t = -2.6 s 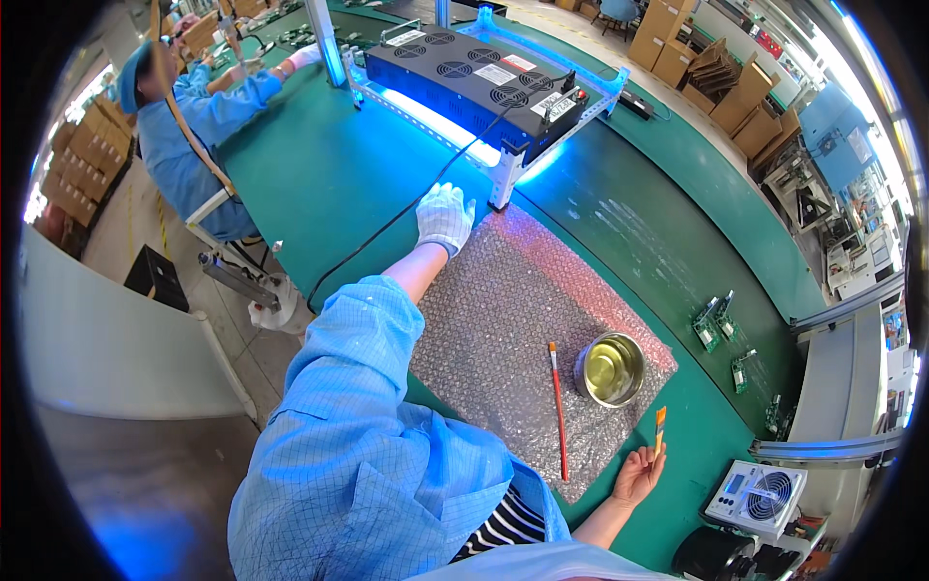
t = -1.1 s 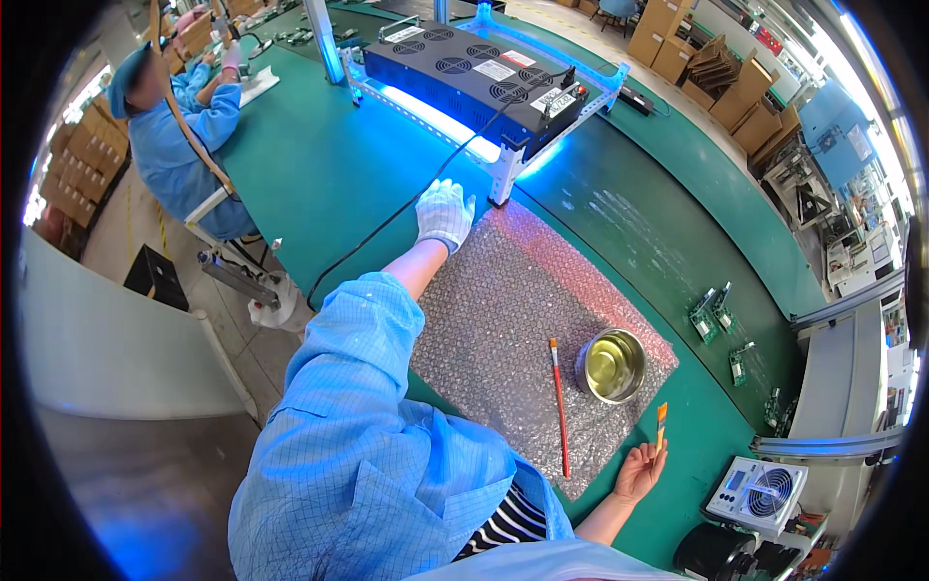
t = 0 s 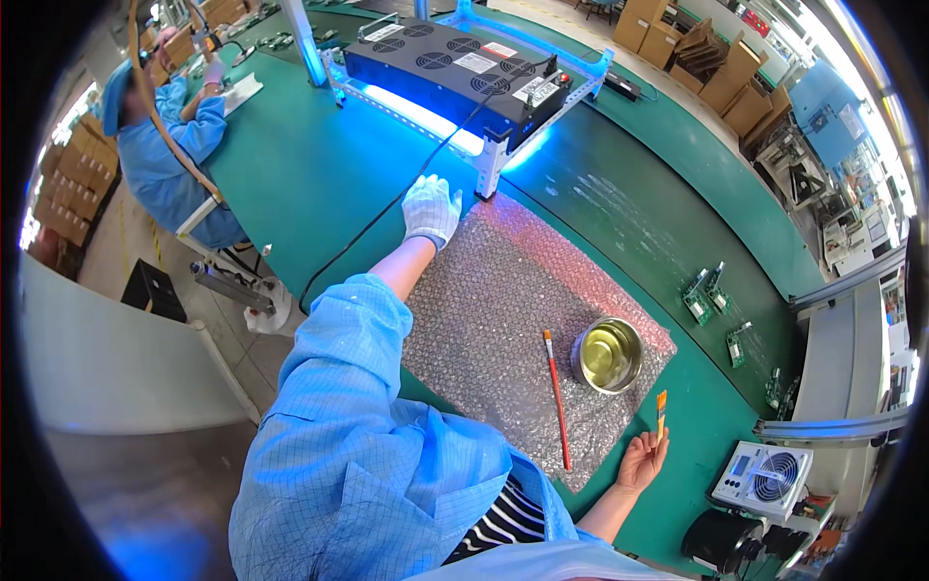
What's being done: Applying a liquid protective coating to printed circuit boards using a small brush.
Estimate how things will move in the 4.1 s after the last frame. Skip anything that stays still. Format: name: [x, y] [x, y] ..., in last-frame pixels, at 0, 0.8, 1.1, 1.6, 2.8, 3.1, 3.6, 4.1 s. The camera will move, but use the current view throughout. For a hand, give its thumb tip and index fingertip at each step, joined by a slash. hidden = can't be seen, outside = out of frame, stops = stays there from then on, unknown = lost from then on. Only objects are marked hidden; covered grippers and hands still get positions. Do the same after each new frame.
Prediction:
wide wooden-handled brush: [660, 414] [644, 419] [640, 421] [644, 420] [636, 379] [646, 381] [648, 360] [630, 351]
green circuit board: [697, 305] [697, 305] [697, 305] [678, 279] [556, 314] [577, 301] [584, 331] [584, 344]
left hand: [458, 192]/[443, 192] [630, 257]/[631, 237] [689, 290]/[680, 272] [651, 274]/[644, 267] [539, 279]/[543, 275] [557, 268]/[561, 267] [589, 304]/[594, 303] [598, 318]/[599, 314]
right hand: [669, 440]/[666, 425] [655, 442]/[653, 427] [651, 442]/[649, 428] [653, 441]/[651, 428] [641, 373]/[642, 376] [653, 375]/[652, 375] [664, 369]/[659, 365] [635, 358]/[633, 350]

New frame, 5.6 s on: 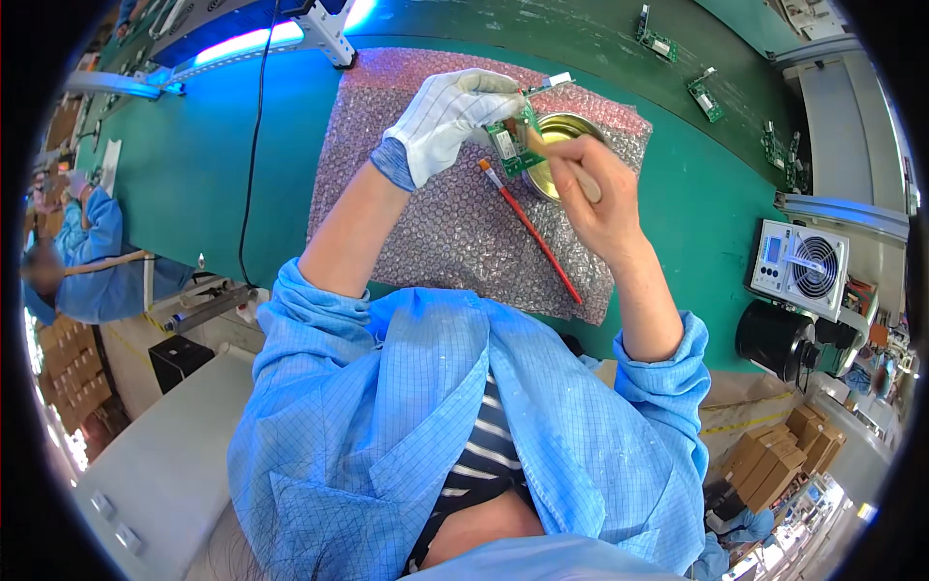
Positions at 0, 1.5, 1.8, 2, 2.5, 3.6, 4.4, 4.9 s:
wide wooden-handled brush: [555, 157] [563, 163] [602, 167] [620, 186] [646, 181] [617, 188] [604, 151] [575, 146]
green circuit board: [515, 142] [509, 85] [470, 38] [429, 6] outside hidden hidden hidden
green circuit board: [656, 44] [656, 44] [656, 44] [656, 44] [656, 44] [462, 108] [508, 139] [511, 158]
left hand: [511, 102]/[513, 93] [477, 62]/[474, 49] [451, 16]/[439, 3] outside [593, 9]/[567, 11] [425, 79]/[434, 81] [496, 109]/[507, 96] [522, 115]/[524, 112]
right hand: [557, 166]/[554, 155] [584, 164]/[578, 161] [623, 177]/[616, 174] [644, 196]/[637, 194] [668, 196]/[663, 192] [626, 175]/[625, 181] [623, 159]/[616, 153] [585, 152]/[581, 144]

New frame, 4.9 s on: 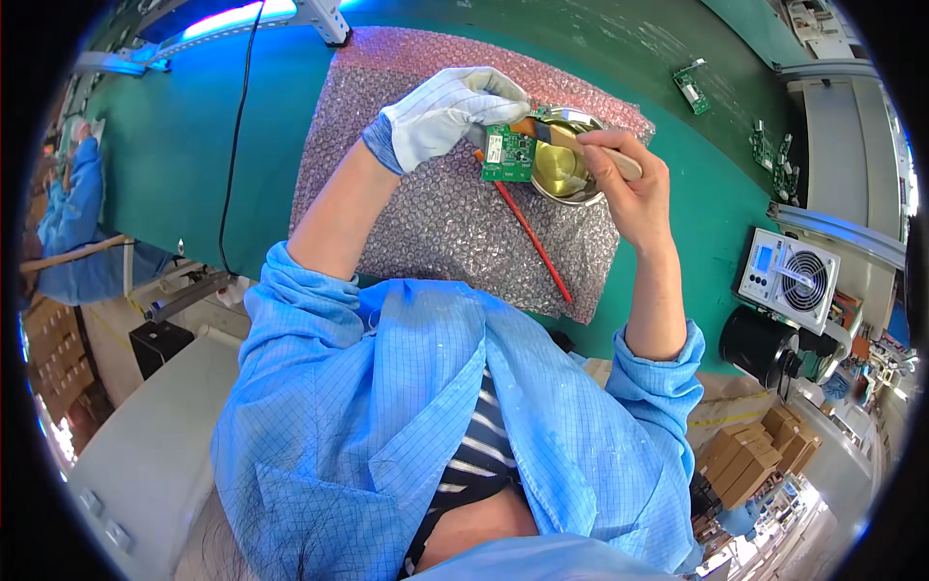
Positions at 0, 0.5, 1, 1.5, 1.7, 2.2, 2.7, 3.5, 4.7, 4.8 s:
wide wooden-handled brush: [576, 144] [589, 155] [549, 134] [545, 140] [564, 166] [577, 148] [563, 154] [633, 196] stops
green circuit board: [508, 153] [509, 113] [508, 112] [506, 113] [497, 110] [500, 95] [507, 73] outside hidden hidden
green circuit board: [691, 92] [691, 92] [691, 92] [691, 92] [691, 92] [691, 92] [691, 92] [691, 92] [587, 64] [560, 68]
left hand: [522, 107]/[524, 104] [496, 61]/[504, 62] [504, 65]/[504, 65] [500, 67]/[502, 69] [488, 69]/[489, 70] [475, 62]/[481, 60] [469, 52]/[472, 45] outside [551, 36]/[548, 46] [495, 47]/[502, 51]
right hand: [586, 151]/[582, 142] [605, 164]/[601, 157] [554, 145]/[554, 134] [550, 153]/[549, 142] [568, 171]/[570, 164] [585, 161]/[579, 153] [578, 154]/[574, 154] [653, 210]/[647, 206] [652, 200]/[646, 200] [646, 196]/[641, 198]

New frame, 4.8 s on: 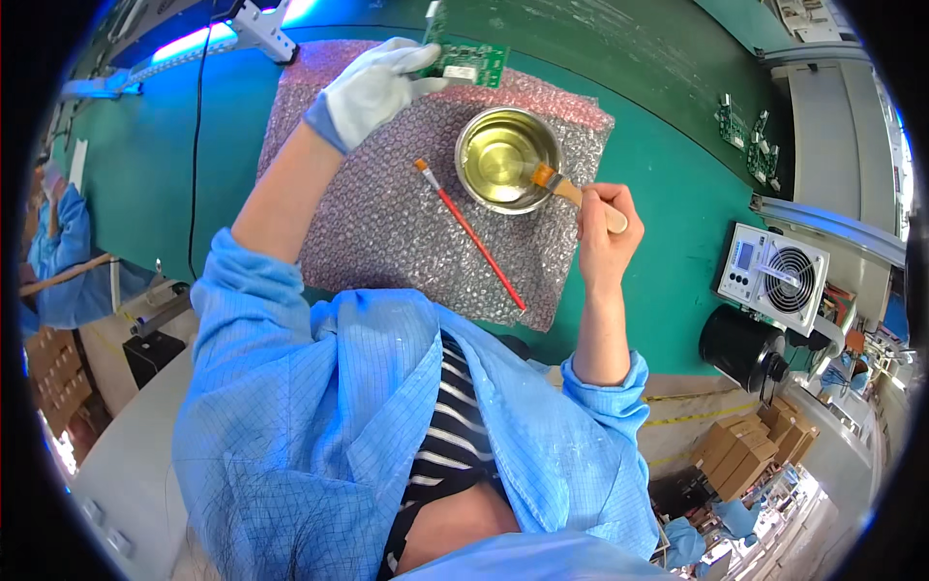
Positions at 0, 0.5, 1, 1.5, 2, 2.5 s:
wide wooden-handled brush: [576, 196] [564, 181] [544, 152] [499, 148] [517, 176] [477, 140]
green circuit board: [470, 65] [395, 121] [412, 153] [415, 173] [408, 138] [405, 136]
left hand: [416, 53]/[425, 56] [376, 85]/[394, 82] [421, 118]/[444, 100] [439, 113]/[455, 104] [419, 88]/[430, 82] [416, 80]/[429, 77]
right hand: [590, 193]/[585, 196] [570, 168]/[574, 170] [568, 160]/[562, 153] [508, 161]/[505, 149] [526, 179]/[525, 174] [481, 154]/[484, 140]

